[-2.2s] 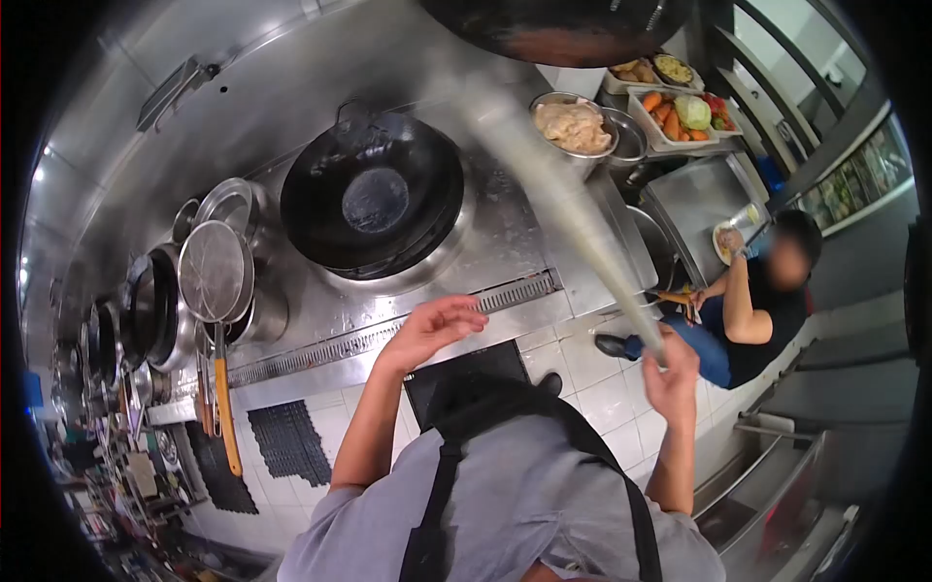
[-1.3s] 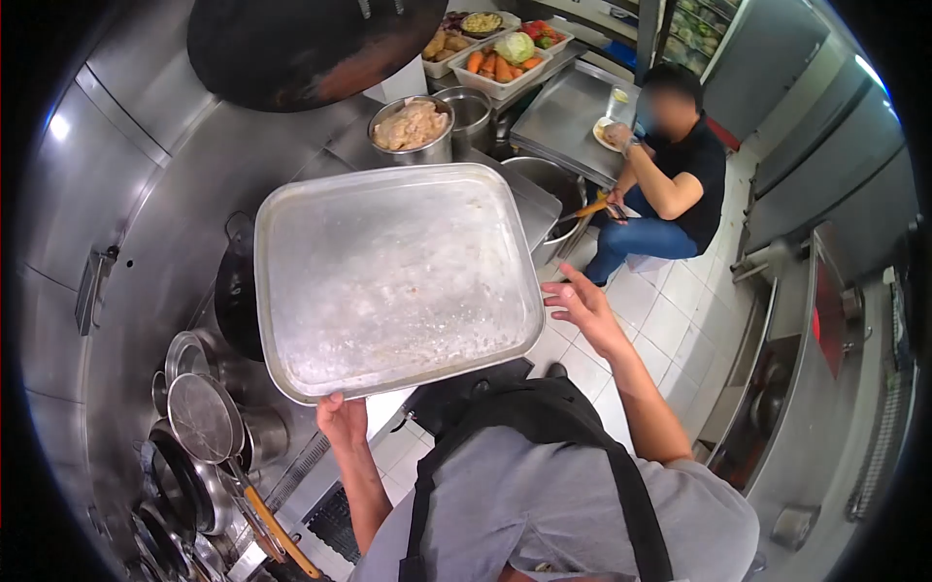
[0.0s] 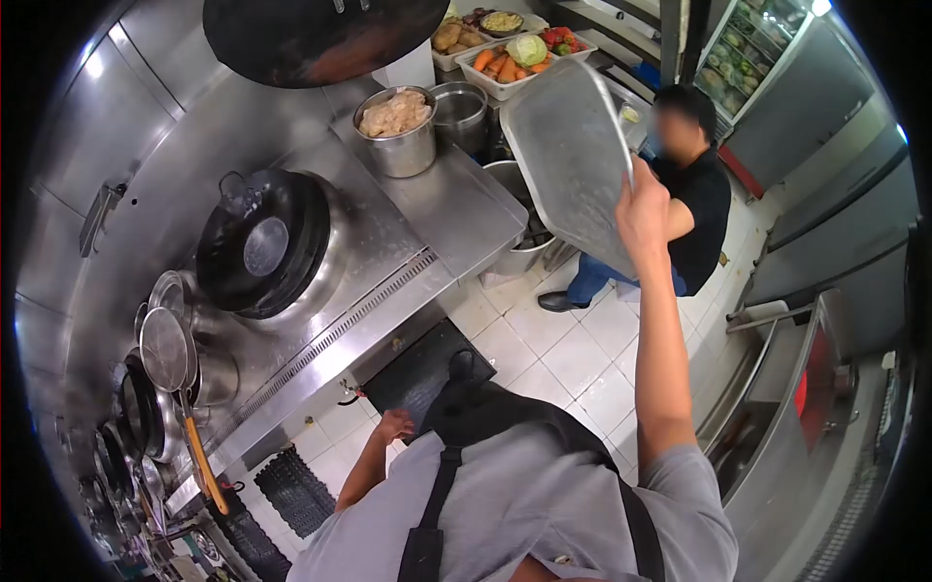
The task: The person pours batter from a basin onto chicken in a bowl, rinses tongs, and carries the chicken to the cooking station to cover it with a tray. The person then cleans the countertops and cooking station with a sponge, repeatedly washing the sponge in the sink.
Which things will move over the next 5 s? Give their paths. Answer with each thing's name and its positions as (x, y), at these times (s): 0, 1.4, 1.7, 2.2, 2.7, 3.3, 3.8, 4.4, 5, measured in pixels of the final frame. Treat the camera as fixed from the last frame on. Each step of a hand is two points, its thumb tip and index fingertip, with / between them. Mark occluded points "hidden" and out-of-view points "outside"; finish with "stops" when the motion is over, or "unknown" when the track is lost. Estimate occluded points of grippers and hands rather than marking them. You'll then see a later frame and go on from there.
rectangular metal tray: (568, 164) (489, 166) (483, 182) stops
left hand: (410, 418)/(410, 412) (401, 374)/(402, 371) (408, 377)/(410, 376) (454, 339)/(452, 338) (521, 332)/(519, 333) (642, 339)/(638, 339) (689, 364)/(686, 363) (681, 347)/(677, 349) (738, 317)/(735, 319)
right hand: (629, 174)/(629, 158) (471, 158)/(481, 129) (536, 227)/(544, 220) (587, 435)/(584, 439) (592, 458)/(589, 459) (647, 494)/(642, 496) (718, 487)/(716, 486) (780, 449)/(779, 445) unknown

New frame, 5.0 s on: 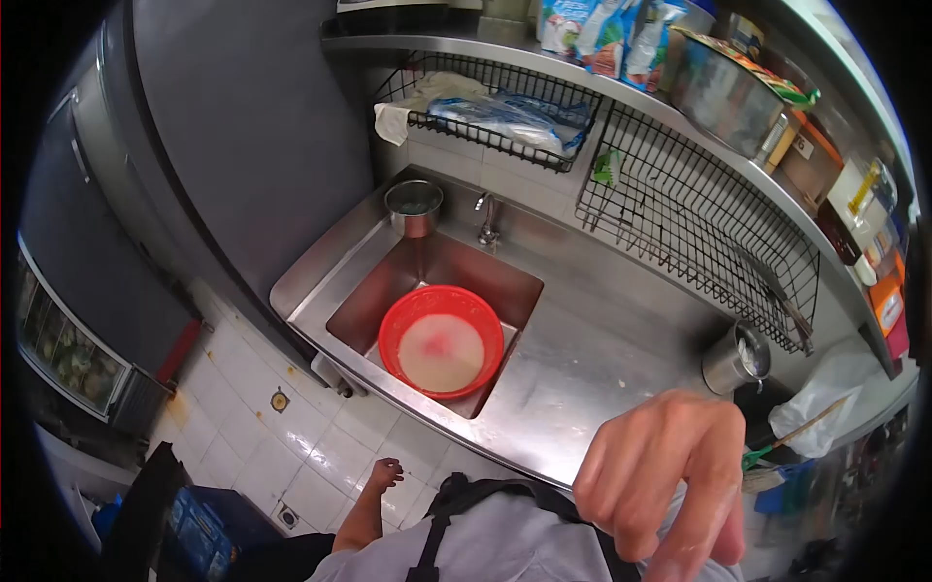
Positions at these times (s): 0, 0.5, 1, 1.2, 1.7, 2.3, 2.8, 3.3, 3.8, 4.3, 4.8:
left hand: (400, 467)/(401, 463) (397, 516)/(396, 518) (443, 467)/(444, 464) (476, 500)/(476, 498) (574, 548)/(572, 546) (693, 571)/(689, 569) outside/(701, 581) (721, 581)/(718, 581) outside outside outside
right hand: (748, 558)/outside (704, 569)/outside outside outside/(679, 576) outside outside unknown

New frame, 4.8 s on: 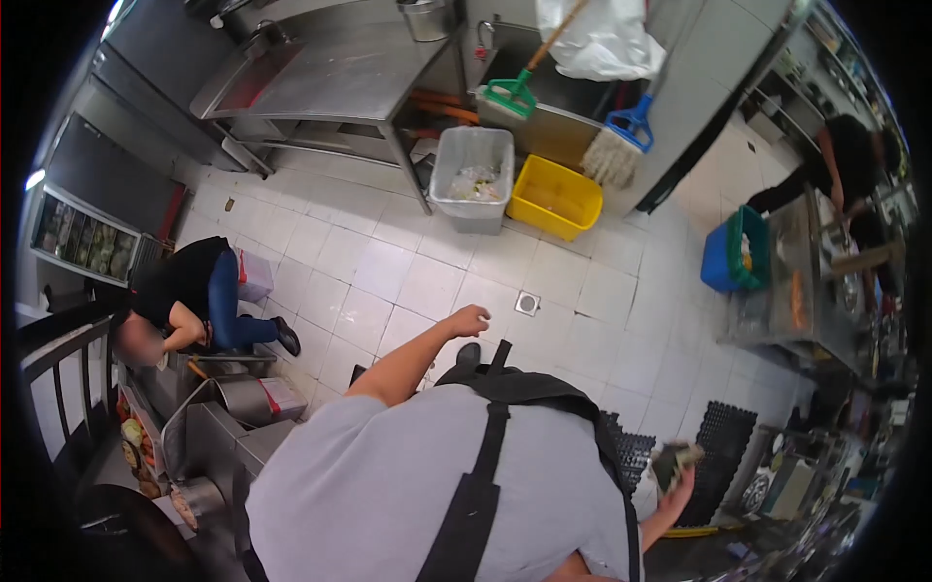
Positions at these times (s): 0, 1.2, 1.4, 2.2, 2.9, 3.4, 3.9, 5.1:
worn green and yellow sponge: (673, 466) (361, 91) (319, 101) (369, 62) (334, 52) (295, 73) (286, 77) (368, 59)
left hand: (484, 327)/(487, 320) (350, 341)/(355, 346) (336, 319)/(339, 325) (243, 201)/(247, 205) (230, 179)/(233, 182) (221, 156)/(225, 158) (210, 205)/(213, 205) (211, 173)/(214, 176)
right hand: (680, 472)/(683, 457) (348, 108)/(348, 98) (320, 111)/(312, 106) (365, 66)/(371, 54) (333, 51)/(340, 48) (294, 75)/(296, 67) (285, 77)/(292, 72) (365, 62)/(372, 54)

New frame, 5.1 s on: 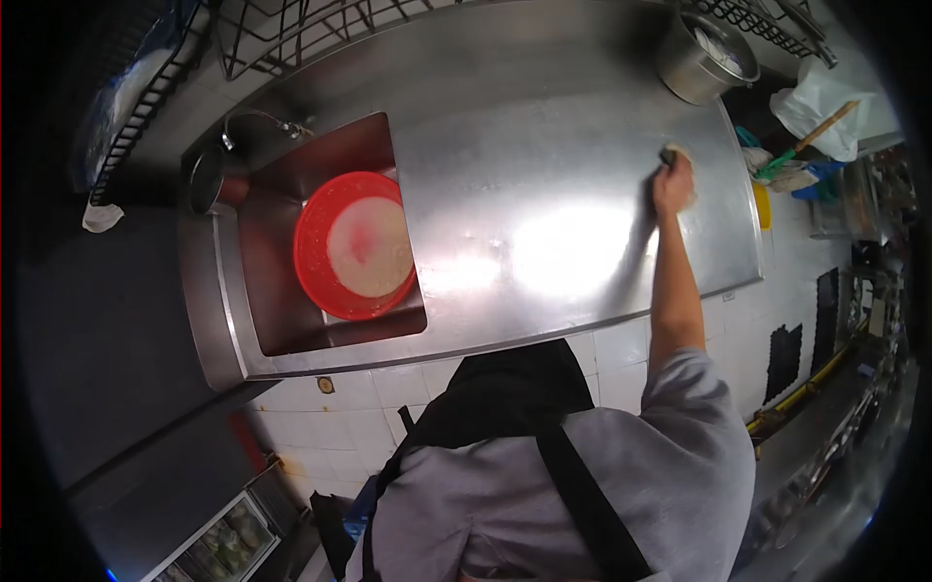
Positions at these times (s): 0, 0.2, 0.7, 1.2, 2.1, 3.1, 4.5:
worn green and yellow sponge: (674, 163) (561, 110) (447, 191) (542, 237) (254, 170) (293, 211) (411, 197)
left hand: (408, 448)/(408, 442) (370, 405)/(373, 399) (297, 166)/(293, 146) (299, 166)/(297, 153) (250, 160)/(254, 159) (264, 186)/(274, 198) (361, 214)/(358, 198)
right hand: (664, 165)/(672, 149) (552, 116)/(547, 99) (466, 197)/(458, 178) (538, 256)/(540, 236) (263, 186)/(253, 162) (292, 221)/(298, 218) (423, 225)/(417, 214)

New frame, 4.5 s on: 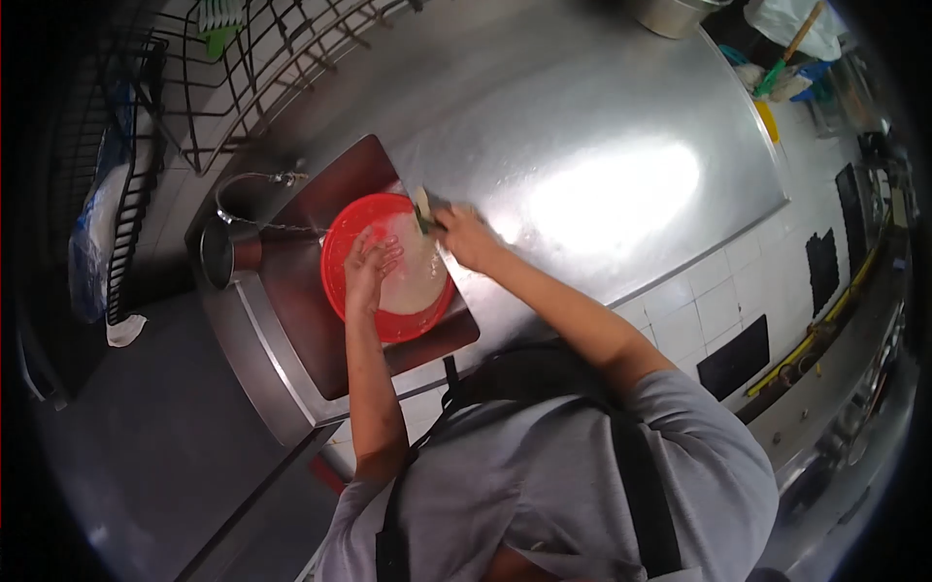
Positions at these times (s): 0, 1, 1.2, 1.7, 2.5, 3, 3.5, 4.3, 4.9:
worn green and yellow sponge: (425, 212) (737, 374) (775, 439) (759, 438) (806, 452) (772, 451) (741, 442) stops
left hand: (382, 244)/(374, 228) (673, 309)/(672, 288) (718, 333)/(715, 315) (718, 304)/(714, 298) (756, 367)/(751, 358) (722, 373)/(715, 367) (697, 377)/(689, 373) (685, 387)/(678, 384) (693, 381)/(685, 378)
right hand: (447, 236)/(437, 227) (749, 374)/(751, 372) (786, 446)/(789, 436) (764, 448)/(763, 442) (802, 453)/(807, 452) (768, 456)/(769, 451) (737, 448)/(738, 446) stops

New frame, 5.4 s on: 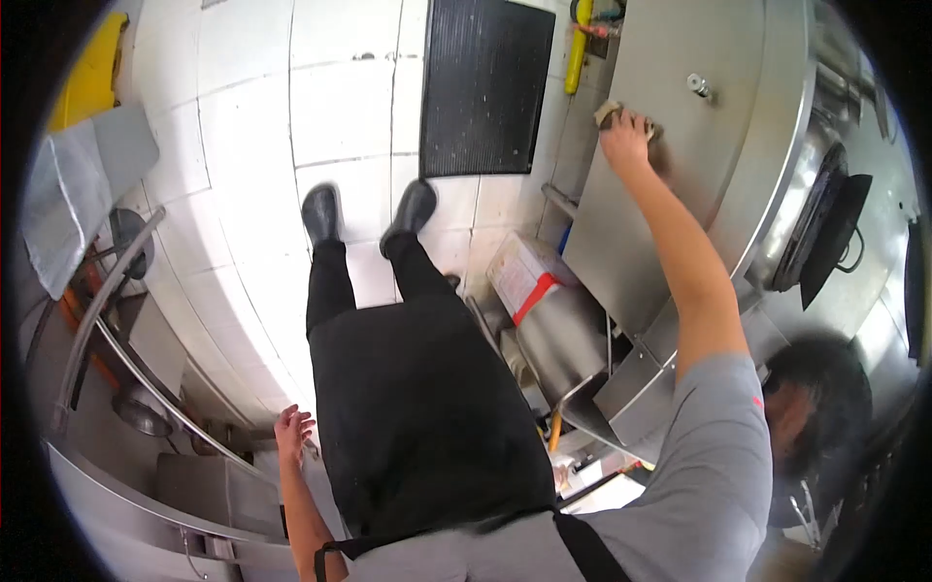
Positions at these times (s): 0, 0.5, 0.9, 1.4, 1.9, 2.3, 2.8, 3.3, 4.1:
worn green and yellow sponge: (622, 121) (735, 330) (778, 256) (831, 40) hidden hidden hidden hidden hidden
left hand: (296, 412)/(297, 406) (270, 376)/(269, 363) (277, 389)/(276, 372) (170, 130)/(185, 126) unknown
right hand: (609, 146)/(611, 142) (728, 362)/(734, 338) (751, 256)/(779, 253) unknown

